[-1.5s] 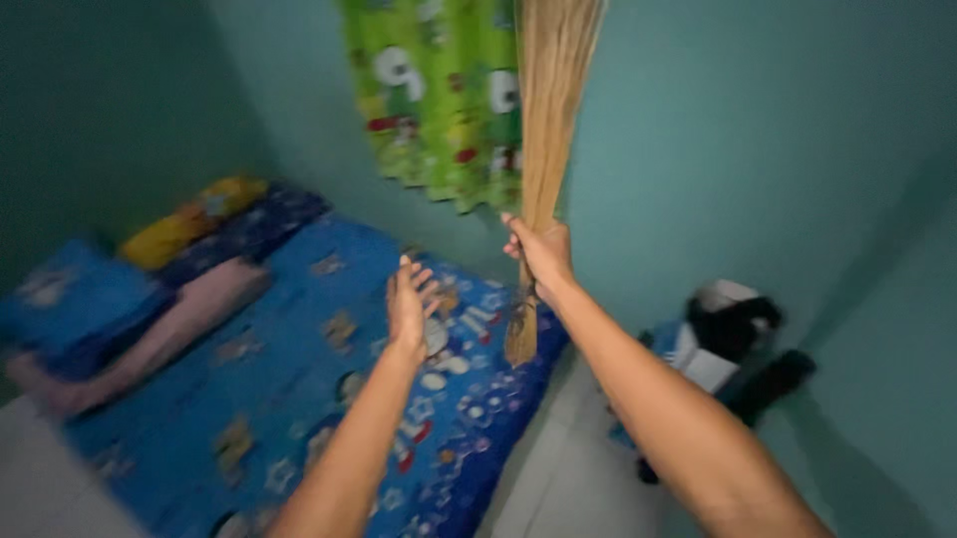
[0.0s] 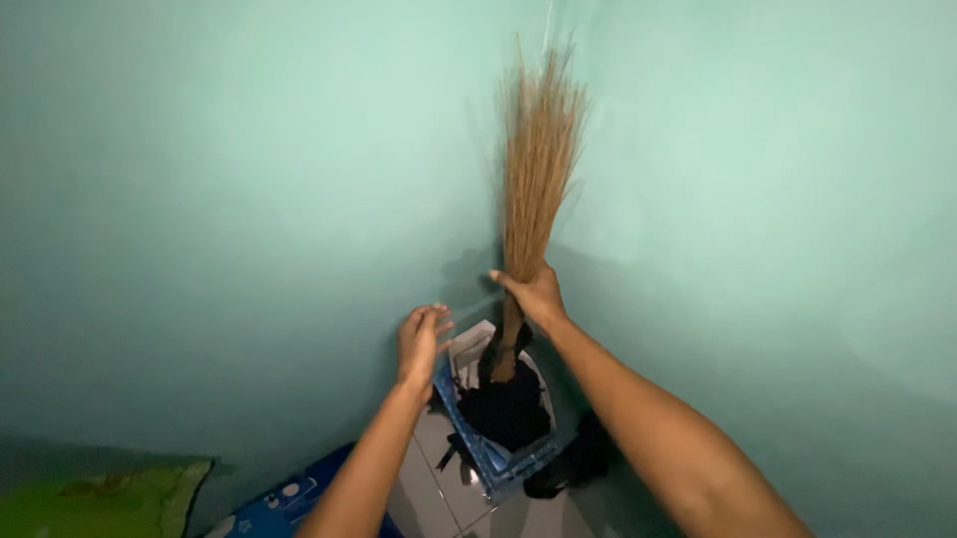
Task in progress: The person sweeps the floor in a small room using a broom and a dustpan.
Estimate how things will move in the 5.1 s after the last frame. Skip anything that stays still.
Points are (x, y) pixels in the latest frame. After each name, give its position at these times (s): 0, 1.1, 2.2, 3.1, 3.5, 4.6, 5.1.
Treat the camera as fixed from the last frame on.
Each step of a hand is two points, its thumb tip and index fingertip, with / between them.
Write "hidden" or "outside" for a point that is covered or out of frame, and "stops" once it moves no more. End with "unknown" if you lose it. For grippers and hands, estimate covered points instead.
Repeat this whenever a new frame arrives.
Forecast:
left hand: (434, 307)/(445, 309) (449, 362)/(458, 364) unknown
right hand: (494, 273)/(514, 256) (521, 331)/(519, 329) unknown

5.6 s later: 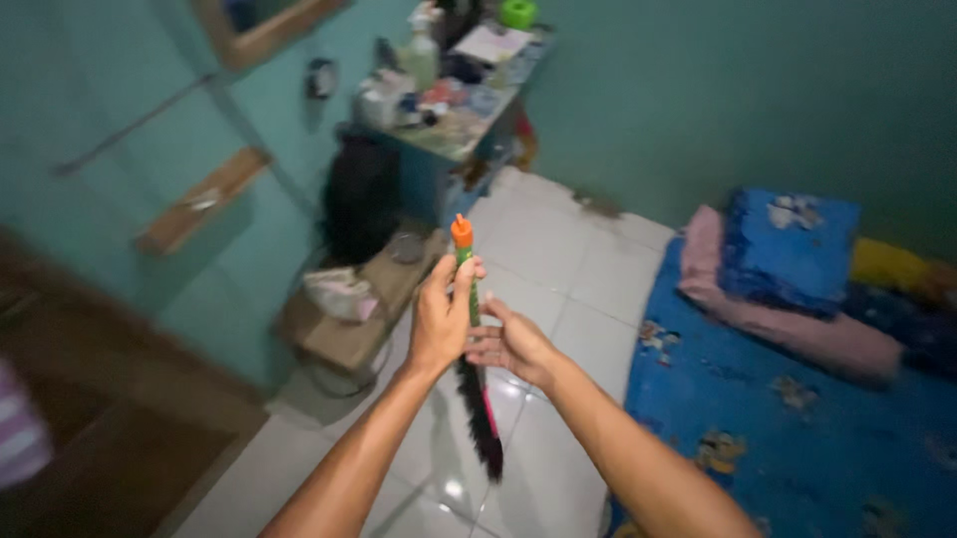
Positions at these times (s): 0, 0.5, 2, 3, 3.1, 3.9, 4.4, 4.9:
green-handled broom with black bristles: (477, 359) (640, 197) (651, 202) (643, 192) (640, 192) (602, 178) (572, 174) (564, 165)
left hand: (466, 266)/(474, 265) (658, 126)/(668, 103) (667, 93)/(668, 96) (615, 77)/(618, 78) (612, 80)/(616, 81) (605, 93)/(607, 93) (592, 101)/(594, 101) (575, 102)/(577, 102)
right hand: (489, 293)/(470, 311) (643, 180)/(636, 181) (664, 180)/(664, 181) (651, 170)/(652, 172) (647, 171)/(648, 175) (628, 154)/(625, 156) (593, 156)/(594, 158) (580, 145)/(581, 150)

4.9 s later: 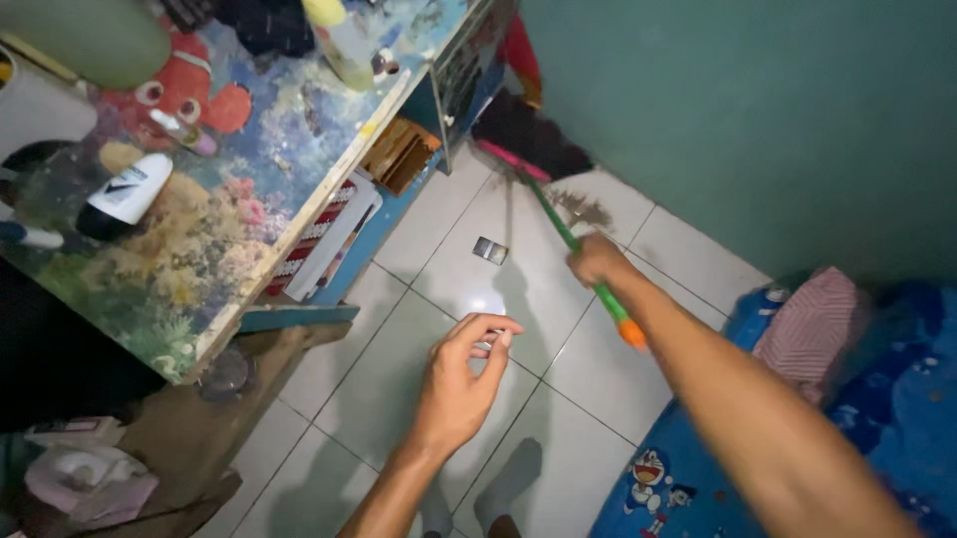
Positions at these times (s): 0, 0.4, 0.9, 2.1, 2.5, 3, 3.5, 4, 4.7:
green-handled broom with black bristles: (559, 224) (598, 268) (621, 288) (761, 361) (716, 383) (758, 330) (556, 341) (567, 406) (481, 384)
small dark and silver packet: (489, 250) (489, 250) (489, 250) (489, 250) (489, 250) (489, 250) (487, 265) (457, 364) (457, 364)
pile of brown dust: (579, 209) (579, 209) (597, 216) (519, 251) (519, 251) (519, 251) (538, 274) (483, 286) (483, 286)
left hand: (504, 337)/(515, 331) (504, 342)/(514, 332) (534, 353)/(546, 343) (528, 409)/(542, 403) (598, 414)/(607, 405) (621, 478)/(624, 462) outside outside outside
right hand: (574, 260)/(579, 266) (644, 329)/(640, 303) (677, 339)/(666, 336) (805, 438)/(795, 425) (727, 417)/(729, 428) (806, 379)/(798, 349) (584, 372)/(596, 369) (614, 464)/(608, 417) (532, 419)/(522, 390)

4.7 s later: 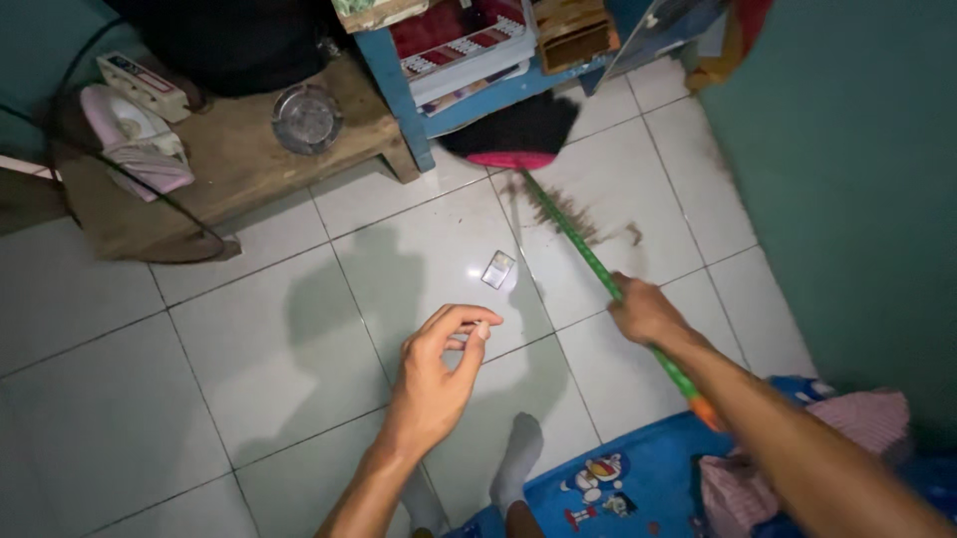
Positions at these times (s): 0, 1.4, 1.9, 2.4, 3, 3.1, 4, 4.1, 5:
green-handled broom with black bristles: (583, 251) (604, 289) (812, 248) (853, 270) (869, 240) (828, 240) (685, 361) (734, 316) (251, 529)
small dark and silver packet: (498, 269) (498, 269) (498, 269) (498, 269) hidden hidden hidden hidden outside
left hand: (480, 330)/(494, 319) (525, 348)/(536, 340) (725, 301)/(739, 294) (819, 250)/(828, 244) (862, 237)/(867, 233) (837, 239)/(840, 236) (322, 470)/(349, 445) (300, 466)/(326, 443) outside
right hand: (619, 309)/(617, 282) (667, 362)/(659, 323) (820, 310)/(830, 283) (900, 344)/(898, 314) (897, 310)/(894, 294) (836, 285)/(834, 296) (747, 451)/(735, 397) (769, 393)/(767, 353) outside

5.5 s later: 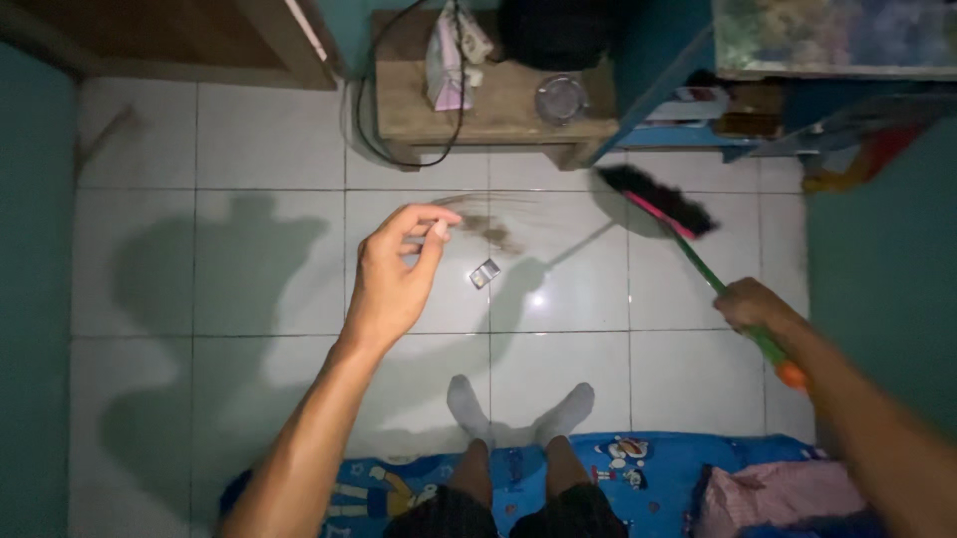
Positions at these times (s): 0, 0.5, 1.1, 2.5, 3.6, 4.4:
green-handled broom with black bristles: (703, 269) (489, 282) (802, 288) (589, 299) (434, 318) (292, 248)
small dark and silver packet: (483, 273) (421, 297) hidden hidden (168, 228) (168, 228)
left hand: (442, 225)/(453, 221) (374, 258)/(386, 248) (583, 253)/(592, 245) (301, 419)/(310, 400) (10, 477)/(26, 459) outside
right hand: (714, 303)/(722, 305) (524, 307)/(514, 313) (823, 325)/(826, 333) (619, 327)/(624, 327) (472, 334)/(483, 344) (316, 252)/(323, 253)

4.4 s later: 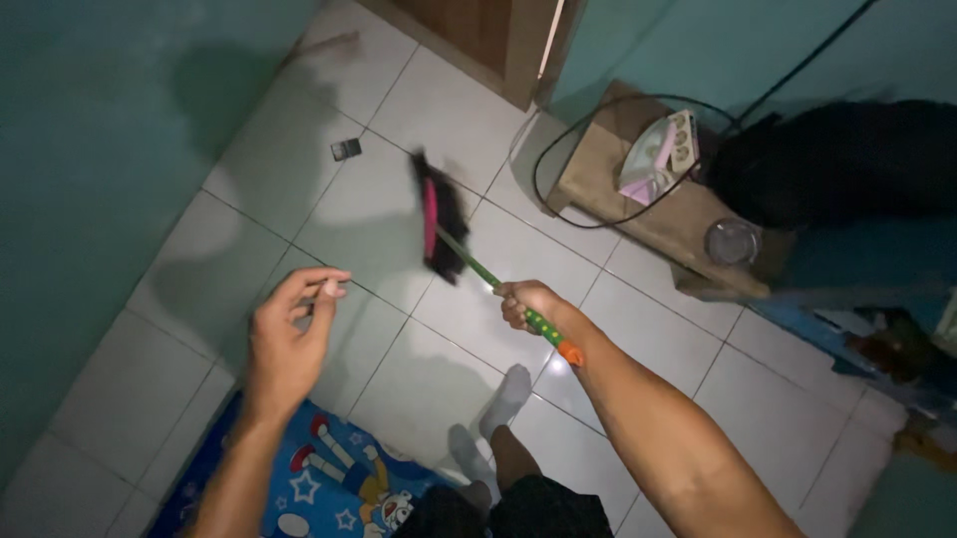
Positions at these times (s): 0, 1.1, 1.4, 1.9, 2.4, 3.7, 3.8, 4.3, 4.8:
green-handled broom with black bristles: (484, 275) outside outside outside outside outside outside outside outside
left hand: (332, 284)/(343, 277) outside outside outside outside outside outside outside outside
right hand: (500, 288)/(508, 295) outside outside outside outside outside outside outside outside

